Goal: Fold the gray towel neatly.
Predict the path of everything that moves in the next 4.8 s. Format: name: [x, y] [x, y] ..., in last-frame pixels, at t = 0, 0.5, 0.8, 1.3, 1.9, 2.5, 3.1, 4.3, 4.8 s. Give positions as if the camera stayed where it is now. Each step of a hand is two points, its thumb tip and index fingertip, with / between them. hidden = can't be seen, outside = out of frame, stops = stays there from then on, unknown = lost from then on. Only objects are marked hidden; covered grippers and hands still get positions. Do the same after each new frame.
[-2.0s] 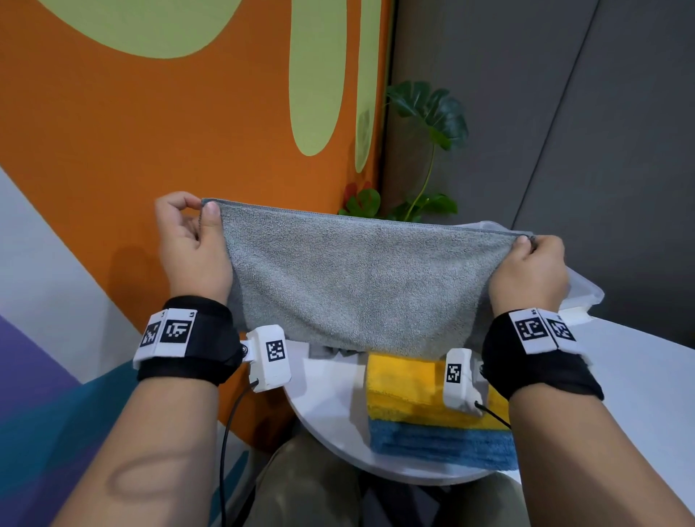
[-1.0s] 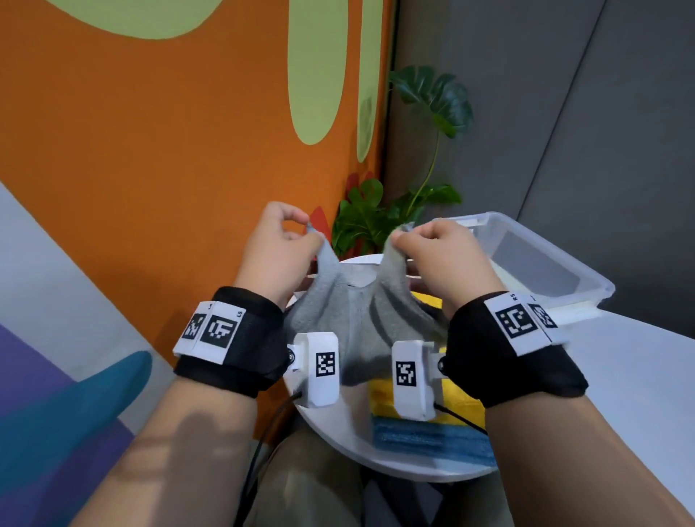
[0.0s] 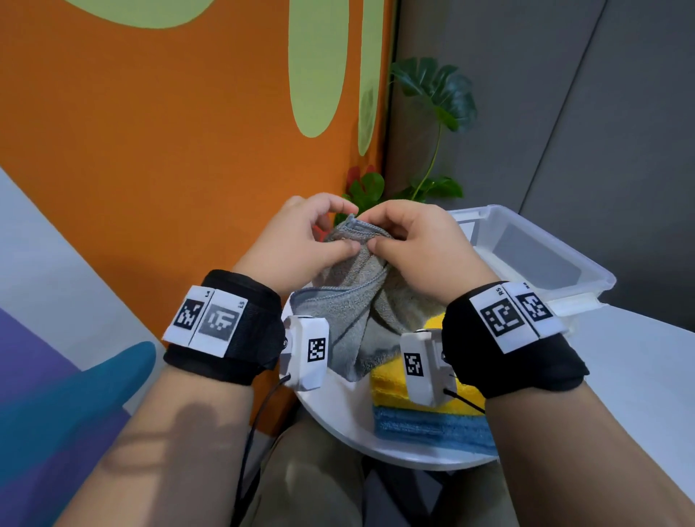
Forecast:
gray towel: [358, 296] [347, 272] [334, 269] [323, 219] [288, 212] [299, 207] [266, 221] [296, 237] [290, 238]
left hand: [360, 244]/[363, 214] [330, 202]/[330, 202] [320, 194]/[324, 190] [274, 158]/[272, 152] [211, 140]/[206, 133] [241, 136]/[236, 126] [193, 136]/[186, 128] [225, 147]/[221, 137] [218, 146]/[213, 138]
right hand: [369, 242]/[351, 225] [398, 255]/[396, 240] [358, 256]/[399, 241] [337, 286]/[368, 292] [397, 278]/[368, 271] [342, 272]/[365, 283] [369, 283]/[358, 286] [342, 298]/[335, 280] [337, 296]/[336, 292]

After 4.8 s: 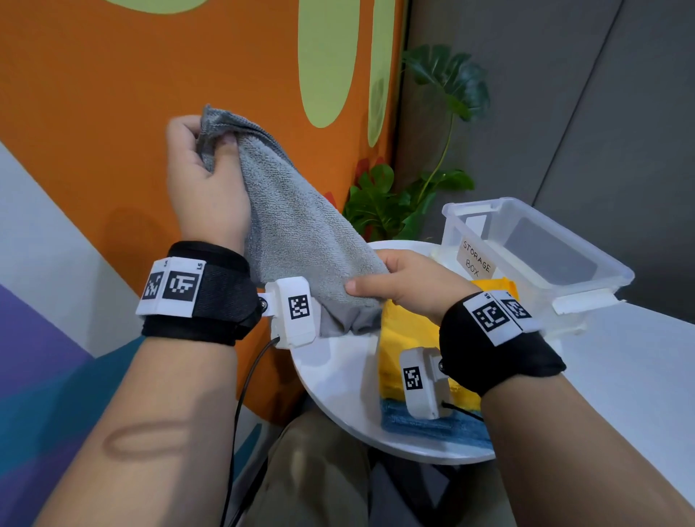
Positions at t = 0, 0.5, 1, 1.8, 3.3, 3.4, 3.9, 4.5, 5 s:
gray towel: [299, 228] [317, 257] [357, 261] [406, 237] [445, 247] [433, 251] [400, 268] [429, 310] [432, 316]
left hand: [226, 134]/[222, 126] [330, 187]/[334, 179] [332, 257]/[331, 225] [369, 304]/[371, 269] [306, 269]/[328, 263] [319, 258]/[335, 256] [363, 261]/[366, 273] [390, 316]/[382, 291] [393, 340]/[382, 285]
right hand: [345, 288]/[344, 284] [333, 255]/[365, 197] [382, 203]/[382, 221] [444, 176]/[436, 195] [497, 191]/[491, 204] [478, 189]/[471, 203] [440, 203]/[429, 219] [448, 329]/[487, 336] [482, 321]/[513, 359]

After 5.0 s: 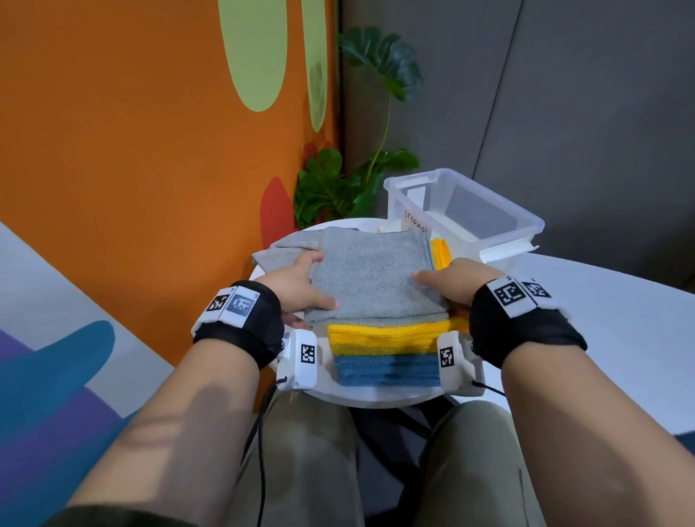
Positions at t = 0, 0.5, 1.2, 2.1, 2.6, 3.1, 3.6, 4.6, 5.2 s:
gray towel: [372, 275] [392, 281] [387, 281] [386, 285] [391, 283] [389, 283] [342, 275] stops
left hand: [340, 301]/[327, 254] [356, 293]/[354, 269] [342, 310]/[347, 279] [344, 299]/[346, 287] [339, 298]/[354, 278] [334, 271]/[334, 255] [368, 293]/[360, 265] [377, 301]/[362, 269] [373, 315]/[353, 267]
right hand: [415, 273]/[441, 301] [451, 284]/[457, 293] [426, 287]/[449, 293] [427, 290]/[446, 300] [431, 282]/[454, 288] [450, 253]/[469, 261] [393, 285]/[414, 262] [386, 293]/[425, 265] [358, 223]/[373, 232]

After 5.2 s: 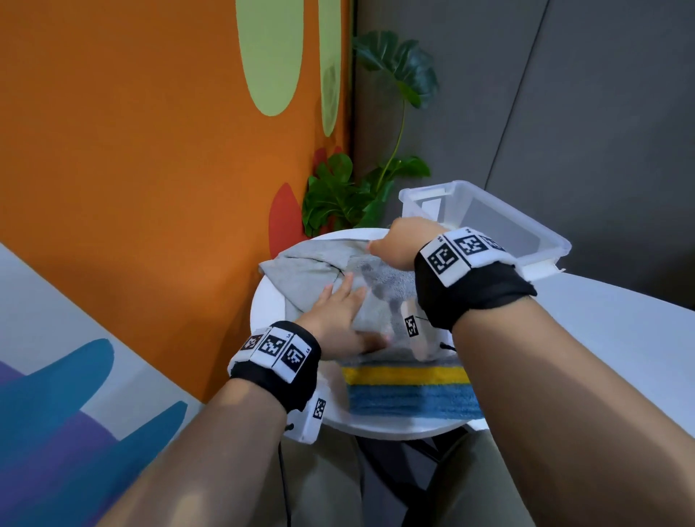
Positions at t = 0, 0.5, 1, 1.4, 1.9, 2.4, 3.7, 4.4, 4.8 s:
gray towel: [312, 272] [312, 272] [318, 259] [324, 258] [319, 260] [320, 261] [265, 247] [286, 241] [293, 240]
left hand: [390, 340]/[368, 285] [317, 317]/[312, 296] [299, 316]/[298, 312] [292, 240]/[291, 247] [304, 325]/[300, 314] [305, 307]/[303, 308] [303, 183]/[283, 168] [233, 204]/[253, 203] [203, 234]/[221, 223]
right hand: [377, 242]/[392, 250] [342, 274]/[363, 278] [348, 284]/[364, 280] [349, 279]/[366, 276] [348, 283]/[367, 275] [343, 288]/[364, 279] [303, 193]/[313, 207] [365, 140]/[356, 152] [419, 128]/[409, 135]

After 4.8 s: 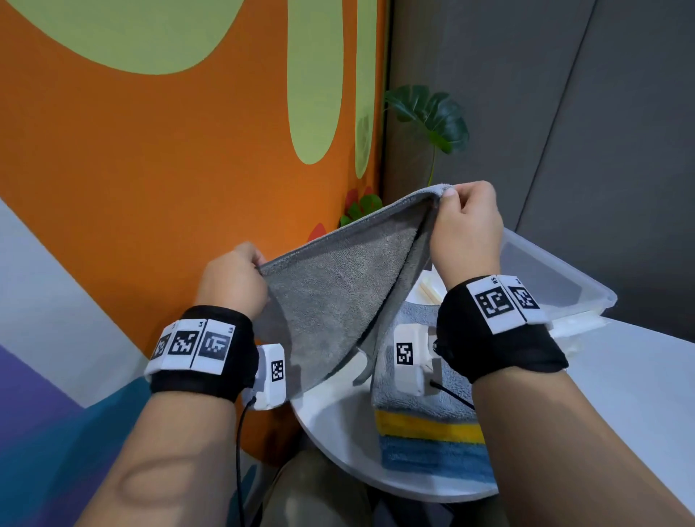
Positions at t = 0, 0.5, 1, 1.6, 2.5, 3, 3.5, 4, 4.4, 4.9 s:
gray towel: [337, 293] [335, 282] [336, 303] [352, 301] [338, 293] [305, 292] [313, 344] [314, 346] [309, 336] [309, 336]
left hand: [248, 278]/[265, 268] [238, 234]/[241, 227] [268, 232]/[273, 208] [339, 251]/[350, 228] [252, 230]/[276, 222] [211, 175]/[222, 158] [293, 254]/[294, 246] [299, 252]/[299, 258] [296, 238]/[297, 242] [296, 241]/[301, 237]
right hand: [457, 187]/[447, 192] [436, 188]/[455, 180] [396, 222]/[384, 222] [358, 233]/[366, 237] [400, 231]/[389, 221] [395, 192]/[381, 173] [335, 246]/[322, 230] [314, 248]/[308, 244] [308, 244]/[317, 248] [304, 243]/[311, 243]

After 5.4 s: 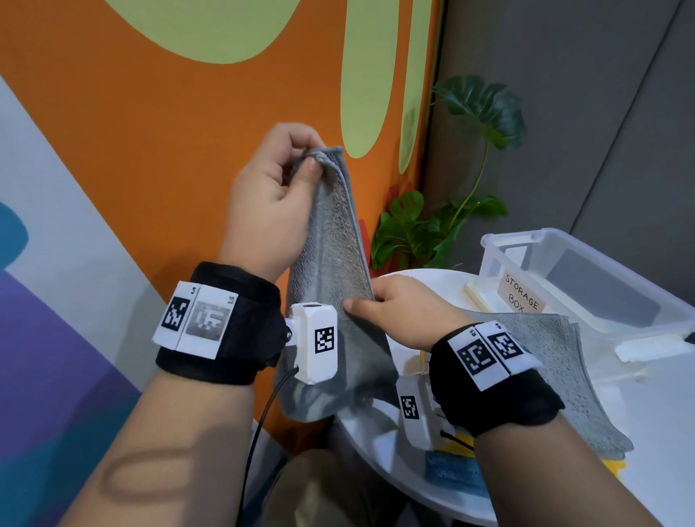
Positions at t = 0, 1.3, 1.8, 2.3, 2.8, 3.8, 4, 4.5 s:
gray towel: [335, 288] [371, 242] [411, 258] [425, 312] [438, 320] [437, 317] [435, 330] [443, 338]
left hand: [319, 160]/[331, 150] [191, 154]/[196, 145] [231, 180]/[231, 172] [309, 232]/[308, 237] [431, 255]/[420, 260] [412, 275]/[419, 268] [414, 260]/[428, 258] [431, 260]/[433, 260]
right hand: [341, 298]/[361, 312] [553, 209]/[557, 203] [626, 202]/[624, 199] [586, 240]/[582, 249] [444, 238]/[459, 254] [466, 269]/[437, 240] [473, 267]/[470, 272] [518, 247]/[503, 259]

